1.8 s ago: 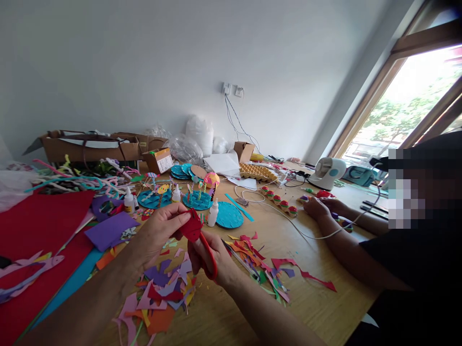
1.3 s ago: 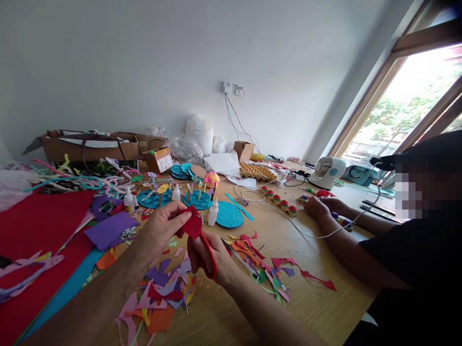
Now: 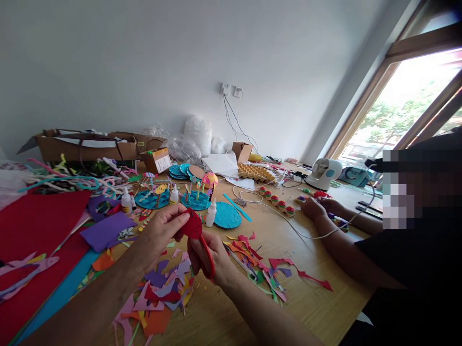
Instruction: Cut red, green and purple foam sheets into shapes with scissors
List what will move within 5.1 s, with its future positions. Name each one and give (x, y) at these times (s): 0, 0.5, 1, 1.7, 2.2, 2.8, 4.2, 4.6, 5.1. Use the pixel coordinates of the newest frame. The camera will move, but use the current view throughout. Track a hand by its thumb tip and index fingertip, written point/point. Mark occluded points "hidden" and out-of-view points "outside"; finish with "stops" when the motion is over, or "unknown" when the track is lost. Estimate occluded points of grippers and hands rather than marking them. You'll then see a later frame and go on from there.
small red foam piece: (191, 224) (191, 225) (191, 227) (189, 229) (184, 235) (182, 238) (169, 217) (166, 217) (169, 206)
left hand: (192, 214)/(190, 223) (192, 214)/(190, 225) (193, 215)/(190, 226) (191, 214)/(188, 224) (190, 217)/(186, 227) (189, 219)/(182, 229) (184, 218)/(179, 219) (181, 216)/(176, 216) (180, 206)/(176, 195)
right hand: (191, 235)/(186, 252) (191, 236)/(186, 253) (191, 235)/(183, 257) (191, 237)/(183, 256) (189, 237)/(188, 258) (192, 241)/(189, 260) (185, 243)/(190, 263) stops

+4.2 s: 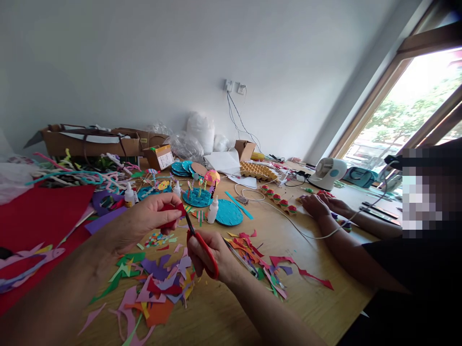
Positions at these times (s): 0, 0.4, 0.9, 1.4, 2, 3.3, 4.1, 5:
small red foam piece: (172, 211) (169, 212) (172, 201) (179, 198) (175, 201) (175, 201) (175, 202) (175, 207)
left hand: (187, 213)/(182, 214) (184, 211)/(179, 211) (183, 201)/(179, 190) (190, 204)/(180, 218) (188, 208)/(182, 216) (188, 209)/(184, 217) (188, 209)/(185, 216) (184, 204)/(179, 206)

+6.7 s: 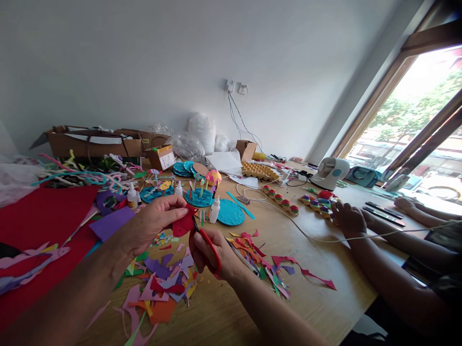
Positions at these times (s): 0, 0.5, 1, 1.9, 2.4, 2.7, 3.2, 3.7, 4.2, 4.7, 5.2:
red-handled scissors: (204, 239) (203, 240) (202, 240) (201, 242) (199, 243) (199, 244) (198, 246) (198, 242) (214, 222) (209, 223) (224, 217)
small red foam piece: (183, 221) (183, 222) (182, 223) (179, 224) (175, 227) (174, 228) (170, 232) (158, 238) (175, 232) (181, 238) (193, 215)
left hand: (193, 209)/(189, 213) (192, 209)/(189, 214) (193, 209)/(189, 214) (192, 212)/(188, 217) (188, 215)/(183, 219) (188, 215)/(182, 220) (188, 220)/(180, 224) (177, 227)/(168, 233) (187, 229)/(187, 237) (192, 239)/(198, 237) (204, 220)/(197, 227)
right hand: (194, 233)/(196, 255) (193, 232)/(196, 255) (189, 233)/(196, 255) (189, 235)/(195, 256) (187, 240)/(194, 257) (185, 240)/(194, 258) (181, 247)/(193, 259) (187, 244)/(196, 265) (195, 230)/(202, 227) (191, 240)/(200, 230) (205, 221)/(213, 220)

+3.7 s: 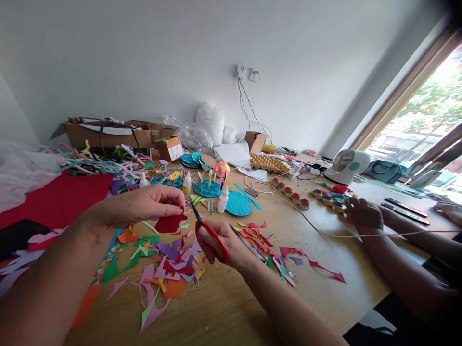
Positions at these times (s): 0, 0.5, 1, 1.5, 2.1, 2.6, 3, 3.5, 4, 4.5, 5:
red-handled scissors: (208, 229) (223, 210) (219, 211) (234, 206) (229, 207) (222, 215) (211, 228) stops
small red foam piece: (170, 222) (186, 218) (191, 224) (203, 203) (200, 203) (192, 194) (186, 186) stops
left hand: (188, 212)/(180, 218) (197, 216)/(197, 223) (202, 225)/(208, 224) (213, 208)/(206, 215) (209, 208)/(201, 217) (204, 200)/(198, 204) (197, 192)/(195, 197) (200, 195)/(197, 201) (200, 196)/(198, 200) (198, 198)/(197, 202) (197, 199)/(195, 203)
right hand: (197, 229)/(206, 250) (205, 217)/(212, 215) (201, 227)/(210, 218) (214, 209)/(222, 208) (209, 214)/(216, 211) (204, 218)/(208, 221) (196, 224)/(204, 237) (198, 225)/(209, 238) (198, 225)/(208, 239) stops

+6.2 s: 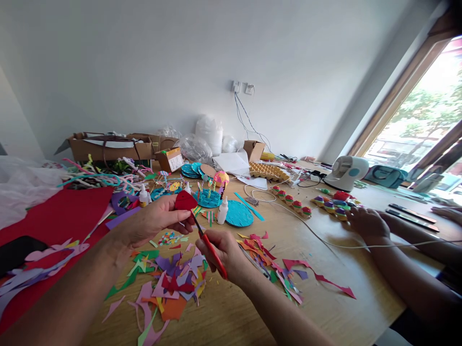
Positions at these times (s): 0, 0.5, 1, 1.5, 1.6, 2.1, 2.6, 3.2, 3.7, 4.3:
small red foam piece: (186, 203) (186, 203) (187, 205) (187, 205) (187, 205) (185, 206) (188, 208) (190, 211) stops
left hand: (194, 213)/(195, 218) (193, 212)/(193, 216) (194, 214)/(194, 216) (193, 214)/(193, 217) (193, 213)/(193, 216) (193, 207)/(191, 211) (199, 210)/(193, 210) (201, 212)/(197, 209) stops
right hand: (194, 241)/(209, 254) (194, 243)/(209, 255) (194, 244)/(209, 254) (194, 244)/(209, 254) (194, 243)/(209, 254) (191, 245)/(210, 254) (195, 238)/(205, 252) (196, 236)/(205, 254) stops

